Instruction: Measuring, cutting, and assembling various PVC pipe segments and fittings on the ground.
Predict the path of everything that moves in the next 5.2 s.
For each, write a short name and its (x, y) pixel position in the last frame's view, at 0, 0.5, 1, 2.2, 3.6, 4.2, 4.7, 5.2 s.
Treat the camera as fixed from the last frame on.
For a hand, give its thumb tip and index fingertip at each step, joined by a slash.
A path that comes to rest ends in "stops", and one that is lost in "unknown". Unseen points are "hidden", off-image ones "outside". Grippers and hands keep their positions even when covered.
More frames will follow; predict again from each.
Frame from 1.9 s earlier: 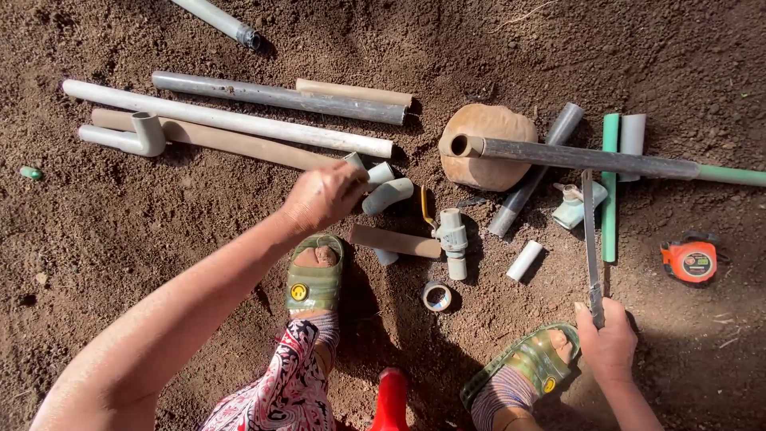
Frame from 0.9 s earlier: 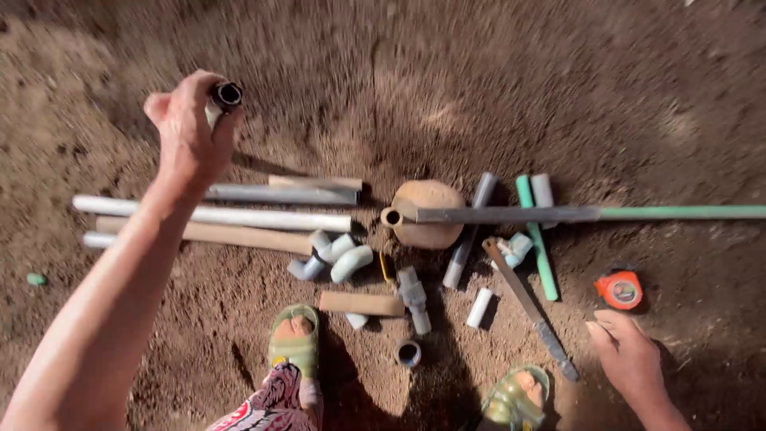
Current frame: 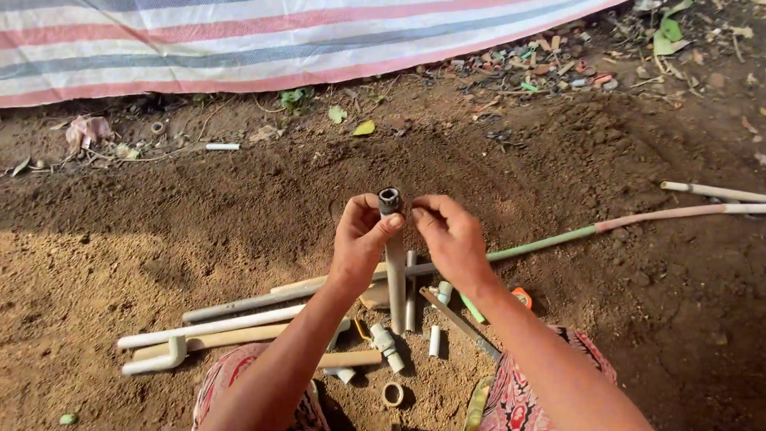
light gray PVC pipe: (395, 266) (369, 284) (375, 255) (379, 248) (373, 263) (366, 258) (365, 271) (366, 261)
strip of black tape: (389, 204) (387, 214) (380, 183) (375, 162) (380, 172) (377, 177) (375, 186) (380, 181)
left hand: (402, 217)/(384, 205) (405, 231)/(377, 210) (397, 198)/(370, 182) (361, 170)/(367, 164) (352, 165)/(386, 165) (361, 171)/(386, 179) (350, 172)/(389, 190) (356, 174)/(385, 182)
right hand: (416, 213)/(410, 207) (409, 211)/(404, 206) (408, 186)/(398, 181) (366, 210)/(381, 180) (392, 195)/(388, 182) (378, 203)/(378, 188) (392, 202)/(381, 191) (392, 201)/(389, 188)

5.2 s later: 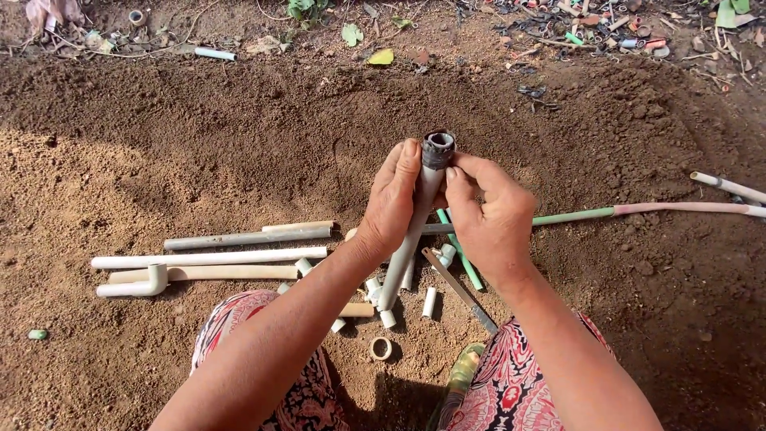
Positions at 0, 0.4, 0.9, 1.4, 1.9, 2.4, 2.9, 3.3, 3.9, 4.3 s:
light gray PVC pipe: (414, 227) (415, 231) (416, 222) (414, 232) (417, 232) (415, 246) (411, 244) (416, 241) (403, 246) (400, 247)
strip of black tape: (437, 152) (428, 148) (439, 155) (435, 152) (438, 157) (437, 153) (445, 150) (452, 150) (468, 153) (477, 141)
left hand: (411, 145)/(435, 162) (403, 139)/(433, 160) (413, 152)/(429, 160) (410, 145)/(434, 164) (415, 154)/(431, 162) (406, 143)/(444, 171) (446, 161)/(433, 164) (452, 163)/(447, 169) (467, 184)/(450, 178) (441, 153)/(440, 152)
right hand: (451, 170)/(447, 158) (457, 175)/(451, 164) (456, 172)/(452, 165) (457, 175)/(451, 168) (459, 173)/(452, 171) (460, 169)/(449, 167) (455, 166)/(456, 173) (475, 160)/(472, 165) (492, 143)/(491, 147) (511, 133)/(509, 135)

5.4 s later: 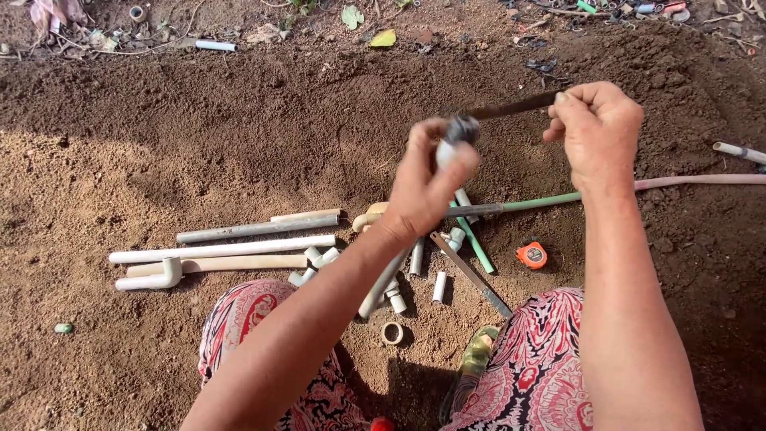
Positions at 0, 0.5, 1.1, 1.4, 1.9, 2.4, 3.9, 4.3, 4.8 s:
light gray PVC pipe: (405, 245) (448, 156) (401, 193) (369, 195) (365, 229) (385, 131) (426, 152) (422, 151) (427, 185)
strip of black tape: (509, 108) (541, 109) (545, 104) (547, 152) (420, 267) (400, 299) (415, 308) stops
strip of black tape: hidden hidden (379, 127) (364, 105) (375, 111) (386, 118) (445, 122) (442, 124) (466, 128)
left hand: (472, 162)/(456, 127) (464, 157)/(459, 132) (419, 121)/(404, 114) (405, 109)/(384, 96) (408, 124)/(405, 141) (420, 125)/(398, 120) (450, 159)/(427, 129) (456, 154)/(426, 124) (452, 173)/(444, 120)
right hand: (560, 105)/(558, 102) (605, 99)/(602, 98) (650, 100)/(646, 97) (563, 137)/(562, 140) (463, 251)/(464, 254) (415, 284)/(421, 303) (468, 123)/(463, 116) (460, 130)/(449, 115) (456, 151)/(457, 118)

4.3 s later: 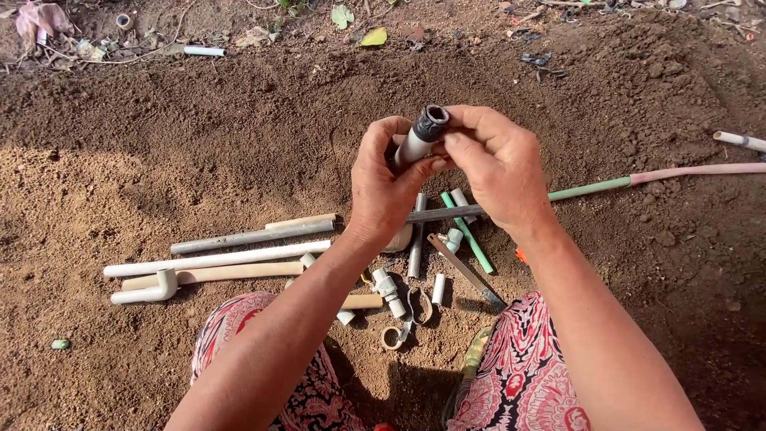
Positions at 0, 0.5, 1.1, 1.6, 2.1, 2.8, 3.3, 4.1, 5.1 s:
light gray PVC pipe: (410, 153) (417, 187) (423, 165) (422, 168) (423, 187) (418, 174) (406, 218) (426, 181) (339, 194)
strip of black tape: (430, 125) (456, 127) (443, 127) (445, 131) (451, 125) (443, 124) (446, 130) (502, 116) (471, 211)
left hand: (446, 154)/(414, 125) (442, 174)/(432, 120) (445, 168)/(425, 124) (440, 167)/(429, 108) (453, 171)/(436, 123) (444, 167)/(429, 121) (461, 168)/(421, 129) (452, 197)/(438, 177) (386, 158)/(376, 148)
right hand: (448, 131)/(436, 116) (445, 151)/(445, 118) (451, 144)/(447, 125) (429, 162)/(439, 131) (464, 137)/(462, 116) (460, 137)/(456, 122) (479, 125)/(473, 124) (557, 91)/(550, 83) (499, 204)/(491, 197)

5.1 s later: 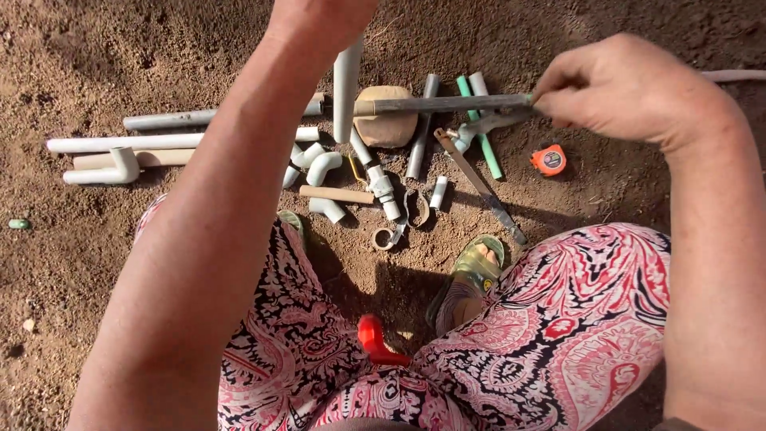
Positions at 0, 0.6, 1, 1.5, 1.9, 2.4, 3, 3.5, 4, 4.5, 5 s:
light gray PVC pipe: (346, 78) (352, 21) outside (350, 33) (282, 101) (285, 112) (279, 123) (270, 137) (286, 139) (291, 132) (346, 70)
strip of black tape: (497, 121) (440, 211) (454, 227) stops
short blue-gray pipe piece: (360, 147) (360, 147) (384, 125) (429, 82) (491, 23) (458, 58) (449, 48) (473, 103) (441, 159) (416, 187) (416, 187)
left hand: (415, 28)/(405, 9) outside/(407, 11) outside (442, 47)/outside (405, 92)/(417, 73) (404, 108)/(407, 86) (461, 70)/(447, 66) (403, 102)/(394, 75) (414, 114)/(412, 74) (411, 109)/(409, 80) outside
right hand: (554, 112)/(541, 102) (435, 172)/(433, 176) (362, 161)/(363, 160) (377, 107)/(371, 99) outside outside/(506, 17) (462, 4)/(459, 30) (484, 61)/(491, 71) (431, 132)/(454, 138) (452, 103)/(458, 74) (414, 173)/(414, 108)

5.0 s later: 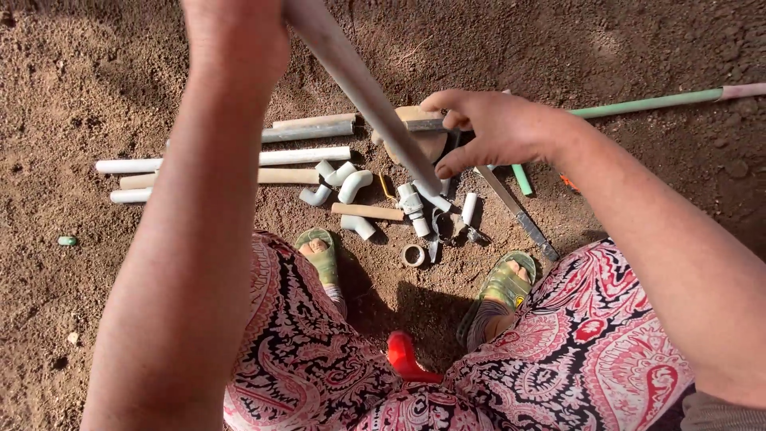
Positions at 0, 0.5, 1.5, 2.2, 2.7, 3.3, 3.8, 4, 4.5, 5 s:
light gray PVC pipe: (359, 84) (355, 70) (346, 40) (312, 60) (306, 76) (341, 135) (295, 196) (308, 194) (351, 185) (354, 226)
short tan pipe piece: (367, 212) (367, 212) (367, 212) (367, 212) (360, 207) (581, 44) (483, 26) (468, 89) (437, 141) (424, 167)
right hand: (429, 181)/(428, 114) (424, 170)/(425, 142) (406, 131)/(409, 116) (400, 121)/(400, 105) (383, 219)/(382, 209) (593, 93)/(608, 70) (515, 73)/(515, 43) (487, 120)/(497, 96) (451, 167)/(459, 145) (466, 141)/(471, 97)

